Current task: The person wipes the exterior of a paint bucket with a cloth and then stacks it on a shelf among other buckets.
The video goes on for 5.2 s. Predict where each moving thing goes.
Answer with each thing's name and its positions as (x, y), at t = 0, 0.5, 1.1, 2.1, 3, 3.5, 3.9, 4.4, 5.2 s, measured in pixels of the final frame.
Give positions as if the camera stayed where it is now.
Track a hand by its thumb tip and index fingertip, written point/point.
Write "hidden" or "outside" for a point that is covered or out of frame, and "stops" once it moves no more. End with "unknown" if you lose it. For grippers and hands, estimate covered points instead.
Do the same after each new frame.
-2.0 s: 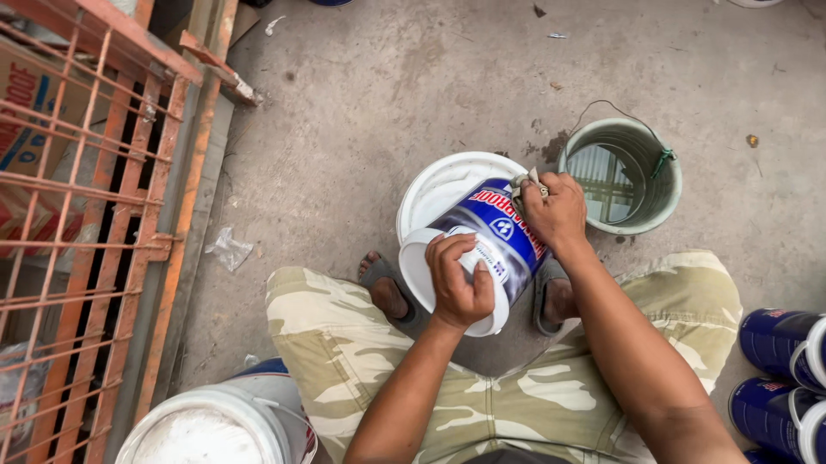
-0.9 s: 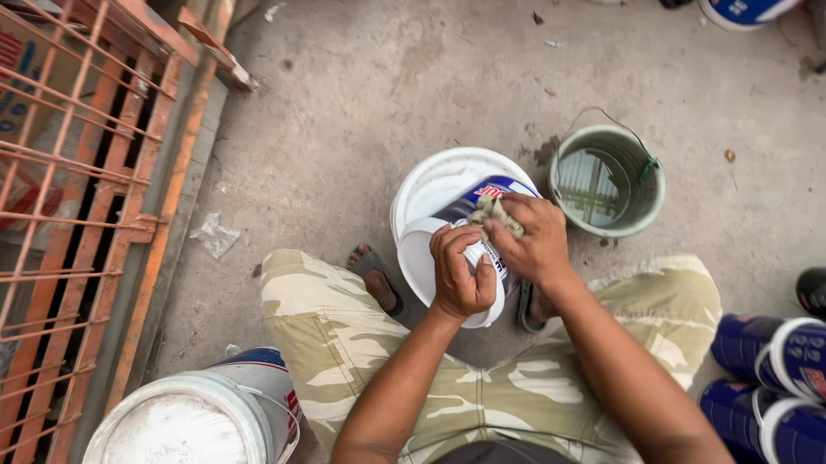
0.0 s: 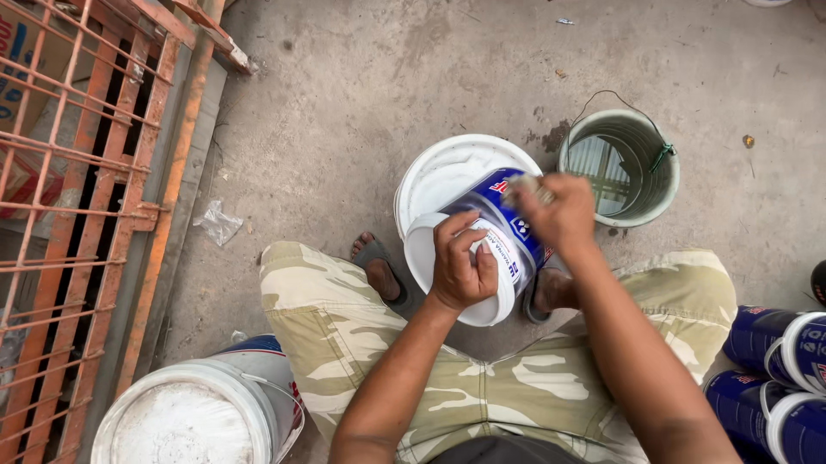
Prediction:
small blue paint bucket with white lid: (483, 242) (482, 241) (486, 242) (501, 245) (474, 229) (476, 236) stops
crumpled beige cloth: (523, 192) (529, 184) (521, 191) (546, 181) (496, 204) (496, 207) (524, 182) (516, 172) (520, 178)
left hand: (483, 243)/(484, 235) (473, 233)/(464, 228) (483, 240)/(476, 237) (501, 238)/(481, 216) (474, 236)/(483, 214) (474, 248)/(478, 225) (476, 245)/(476, 222) (474, 244)/(478, 220) (481, 246)/(489, 221)
right hand: (510, 196)/(523, 194) (523, 183)/(536, 182) (514, 190)/(523, 186) (536, 183)/(552, 178) (495, 208)/(501, 206) (491, 206)/(504, 208) (517, 181)/(529, 181) (507, 177)/(523, 169) (510, 173)/(525, 176)

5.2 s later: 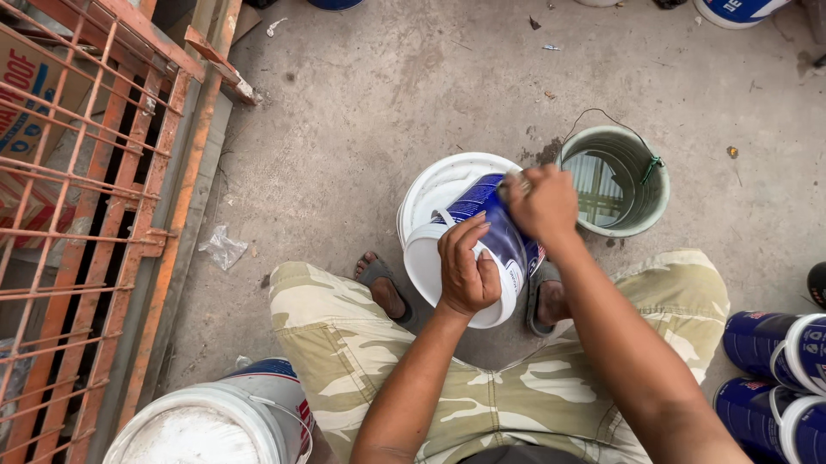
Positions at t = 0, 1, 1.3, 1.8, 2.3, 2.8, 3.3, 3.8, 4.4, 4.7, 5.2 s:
crumpled beige cloth: (515, 187) (537, 194) (525, 193) (529, 193) (497, 208) (493, 226) (498, 224) (511, 232) (507, 203) (498, 212) (497, 214)
left hand: (483, 251)/(490, 226) (528, 291)/(511, 276) (499, 252)/(507, 236) (498, 262)/(514, 239) (488, 259)/(504, 234) (488, 260)/(497, 234) (488, 249)/(496, 226) (494, 258)/(509, 224) (500, 253)/(505, 233) (489, 253)/(482, 239) (515, 289)/(502, 243)
right hand: (506, 182)/(520, 184) (531, 189)/(541, 187) (517, 190)/(525, 188) (520, 190)/(527, 191) (486, 212)/(497, 202) (491, 234)/(495, 224) (496, 232)/(499, 224) (503, 236)/(509, 228) (505, 202)/(515, 196) (497, 209)/(509, 204) (496, 216)/(508, 206)

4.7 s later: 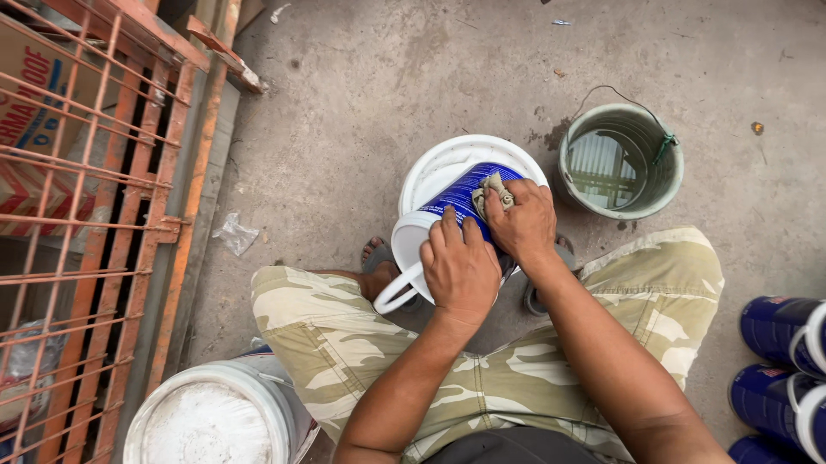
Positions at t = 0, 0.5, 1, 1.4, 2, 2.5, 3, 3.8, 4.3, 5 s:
small blue paint bucket with white lid: (465, 232) (457, 238) (479, 239) (473, 221) (465, 225) (455, 227) (458, 231) (456, 231) (448, 235) (452, 237)
crumpled beige cloth: (492, 195) (490, 197) (504, 206) (504, 229) (523, 168) (470, 213) (516, 185) (516, 173) (474, 222) (483, 224)
left hand: (474, 235)/(468, 220) (499, 269)/(487, 225) (471, 239)/(460, 229) (493, 250)/(491, 243) (486, 254)/(481, 258) (478, 254)/(475, 259) (482, 255)/(472, 251) (473, 253)/(475, 252) (461, 249)/(458, 255) (469, 252)/(460, 257)
right hand: (490, 192)/(503, 186) (489, 198)/(501, 189) (502, 201)/(513, 197) (499, 233)/(504, 229) (519, 166)/(531, 166) (467, 216)/(470, 214) (516, 173)/(523, 176) (515, 166)/(526, 170) (473, 233)/(477, 223) (477, 235)/(479, 222)

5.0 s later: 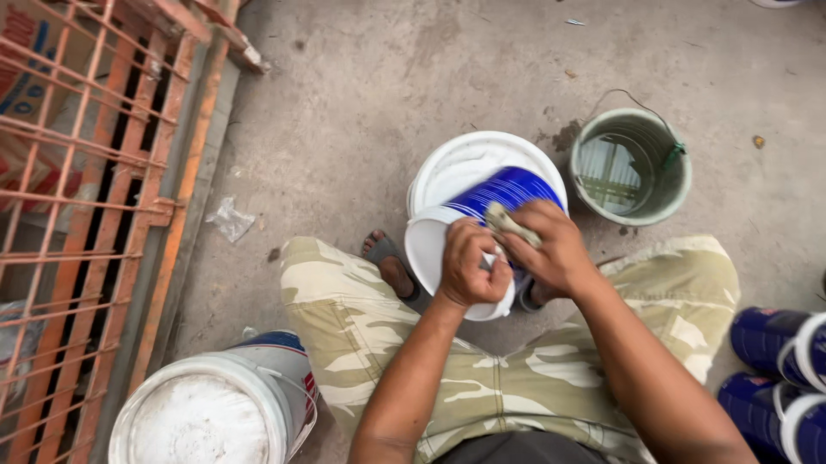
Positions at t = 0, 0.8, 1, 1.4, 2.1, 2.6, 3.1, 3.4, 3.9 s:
small blue paint bucket with white lid: (480, 238) (486, 221) (484, 228) (501, 230) (503, 232) (511, 201) (525, 190) (481, 195) (487, 202)
crumpled beige cloth: (508, 226) (532, 180) (512, 214) (577, 180) (577, 210) (592, 157) (605, 162) (559, 168) (568, 184)
left hand: (497, 254)/(488, 260) (495, 240)/(490, 251) (491, 239)/(488, 249) (519, 236)/(519, 244) (543, 196)/(553, 192) (571, 150)/(572, 144) (593, 149)/(588, 147) (545, 157)/(539, 156) (553, 178)/(561, 155)
right hand: (502, 236)/(505, 223) (520, 200)/(536, 188) (507, 221)/(518, 213) (574, 174)/(583, 177) (567, 210)/(579, 204) (580, 156)/(587, 158) (590, 177)/(585, 180) (549, 167)/(545, 172) (594, 160)/(575, 160)

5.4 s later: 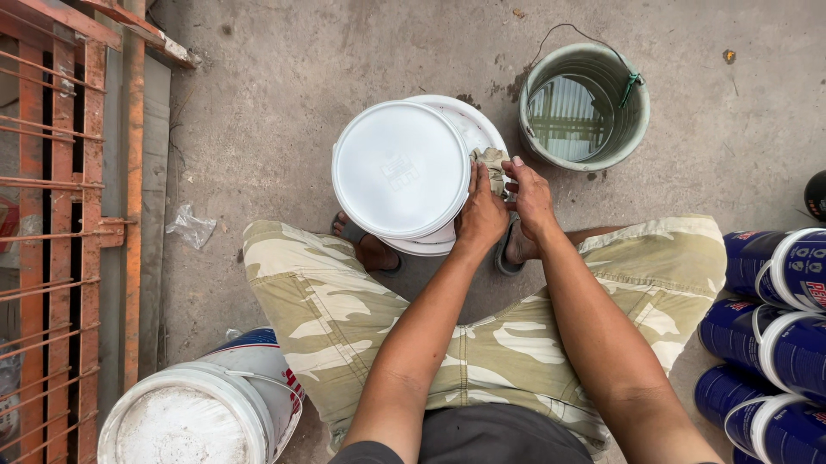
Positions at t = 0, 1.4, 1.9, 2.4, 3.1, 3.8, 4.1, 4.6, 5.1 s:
crumpled beige cloth: (490, 170) hidden hidden hidden (488, 192) stops
left hand: (495, 199)/(484, 167) (370, 180)/(339, 146) (392, 188)/(339, 157) (392, 196)/(327, 171) (382, 161)/(362, 183) (389, 137)/(386, 169) (394, 132)/(389, 167) (374, 102)/(372, 145) (391, 143)/(385, 163)
right hand: (517, 158)/(503, 162) (425, 173)/(430, 154) (421, 166)/(446, 133) (444, 169)/(470, 141) (458, 120)/(452, 154) (408, 119)/(431, 155) (429, 113)/(452, 153) (417, 100)/(437, 141) (423, 118)/(446, 154)

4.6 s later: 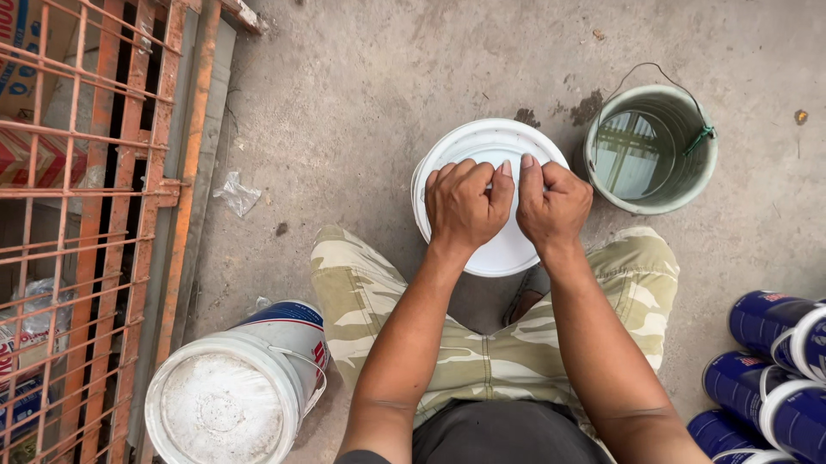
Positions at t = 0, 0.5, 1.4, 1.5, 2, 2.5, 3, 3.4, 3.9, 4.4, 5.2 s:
small blue paint bucket with white lid: (489, 211) (496, 243) (490, 238) (489, 235) (323, 142) hidden hidden hidden hidden hidden hidden
left hand: (505, 167)/(487, 200) (510, 206)/(491, 215) (509, 207)/(486, 217) (503, 200)/(481, 214) unknown
right hand: (532, 158)/(541, 198) (535, 177)/(545, 211) (532, 182)/(542, 213) (530, 175)/(540, 205) outside/(587, 39) unknown

